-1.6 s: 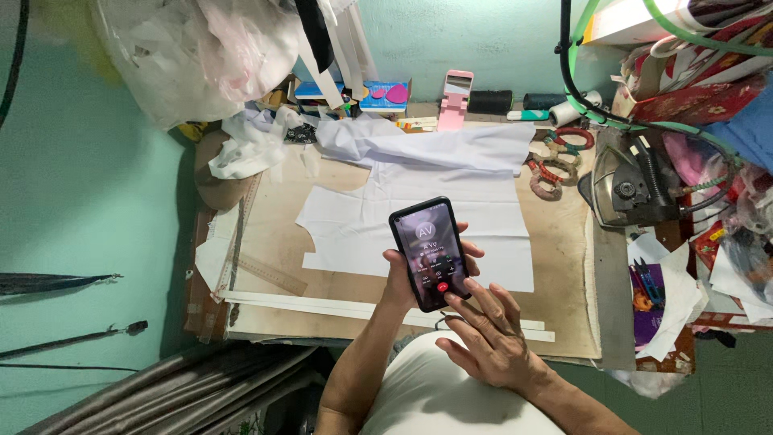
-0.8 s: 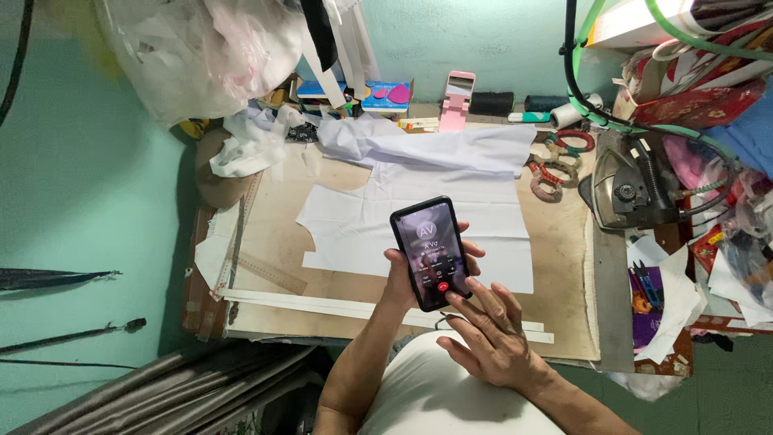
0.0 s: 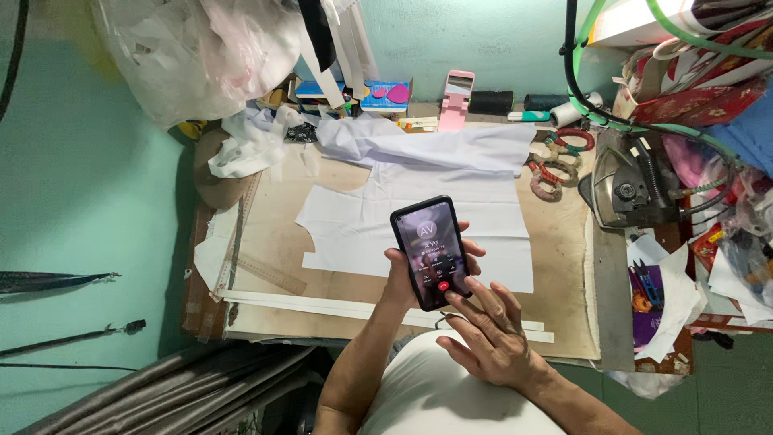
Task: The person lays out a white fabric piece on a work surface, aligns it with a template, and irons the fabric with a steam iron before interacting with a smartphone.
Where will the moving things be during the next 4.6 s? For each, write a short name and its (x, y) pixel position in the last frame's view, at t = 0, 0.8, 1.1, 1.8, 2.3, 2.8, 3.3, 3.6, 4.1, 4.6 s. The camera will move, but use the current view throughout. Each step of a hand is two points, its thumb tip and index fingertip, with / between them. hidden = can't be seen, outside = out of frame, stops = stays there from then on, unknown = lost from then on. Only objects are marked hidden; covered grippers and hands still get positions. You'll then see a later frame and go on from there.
black smartphone: (431, 253) (430, 255) (431, 255) (432, 254) (432, 253) (432, 255) (432, 259) (433, 264) (436, 279) (450, 283)
left hand: (388, 255)/(464, 226) (388, 257)/(464, 228) (387, 258)/(464, 229) (388, 257)/(465, 229) (389, 255)/(465, 227) (391, 257)/(465, 228) (389, 261)/(465, 231) (390, 267)/(467, 236) (396, 282)/(470, 254) (409, 280)/(482, 259)
right hand: (437, 339)/(450, 319) (437, 341)/(450, 323) (437, 342)/(450, 323) (438, 341)/(451, 322) (438, 340)/(451, 320) (437, 342)/(451, 323) (437, 347)/(451, 327) (436, 351)/(452, 335) (444, 369)/(455, 350) (454, 371)/(468, 354)

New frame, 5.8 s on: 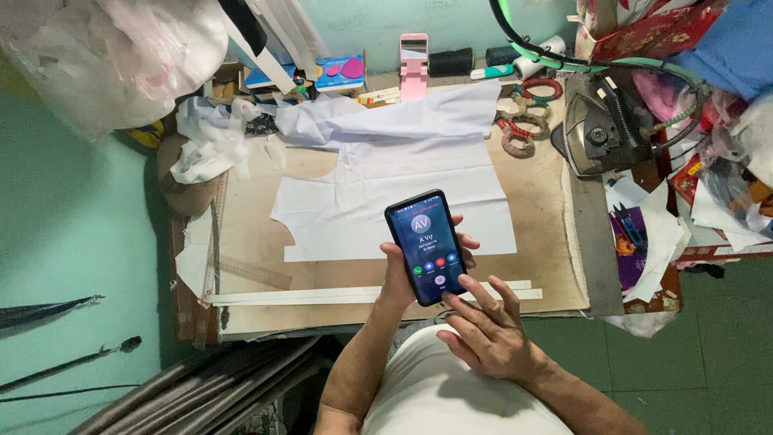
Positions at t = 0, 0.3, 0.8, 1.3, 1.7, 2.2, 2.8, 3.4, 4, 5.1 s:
black smartphone: (428, 248) (426, 243) (428, 238) (427, 239) (433, 243) (455, 243) (501, 229) (492, 219) (484, 217) (483, 221)
left hand: (382, 248)/(459, 220) (381, 244)/(458, 217) (383, 236)/(461, 210) (382, 235)/(461, 211) (389, 234)/(465, 215) (414, 240)/(481, 226) (458, 215)/(525, 214) (449, 209)/(514, 202) (441, 206)/(508, 201) (443, 208)/(508, 204)
right hand: (440, 334)/(449, 322) (439, 328)/(449, 316) (445, 315)/(454, 308) (458, 314)/(464, 307) (452, 323)/(462, 316) (481, 314)/(497, 291) (518, 309)/(532, 289) (502, 304)/(515, 289) (494, 302)/(505, 289) (496, 304)/(504, 293)

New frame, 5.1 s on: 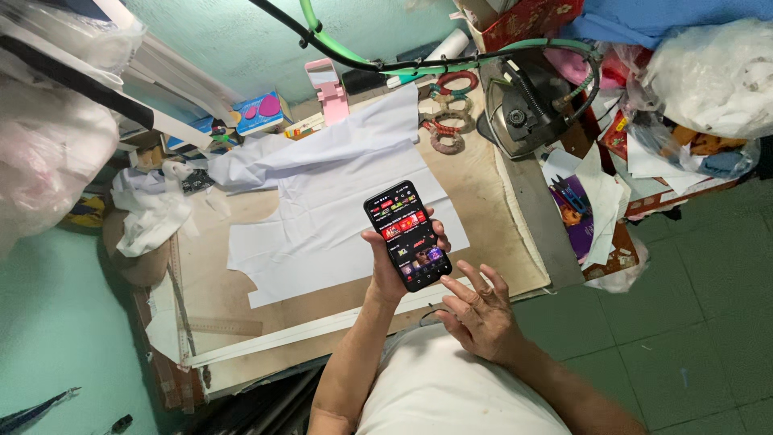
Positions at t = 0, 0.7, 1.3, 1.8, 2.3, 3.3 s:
left hand: (365, 234)/(429, 214) (368, 239)/(433, 217) (371, 239)/(435, 217) (371, 241)/(436, 218) (372, 244)/(438, 221) (376, 242)/(446, 220)

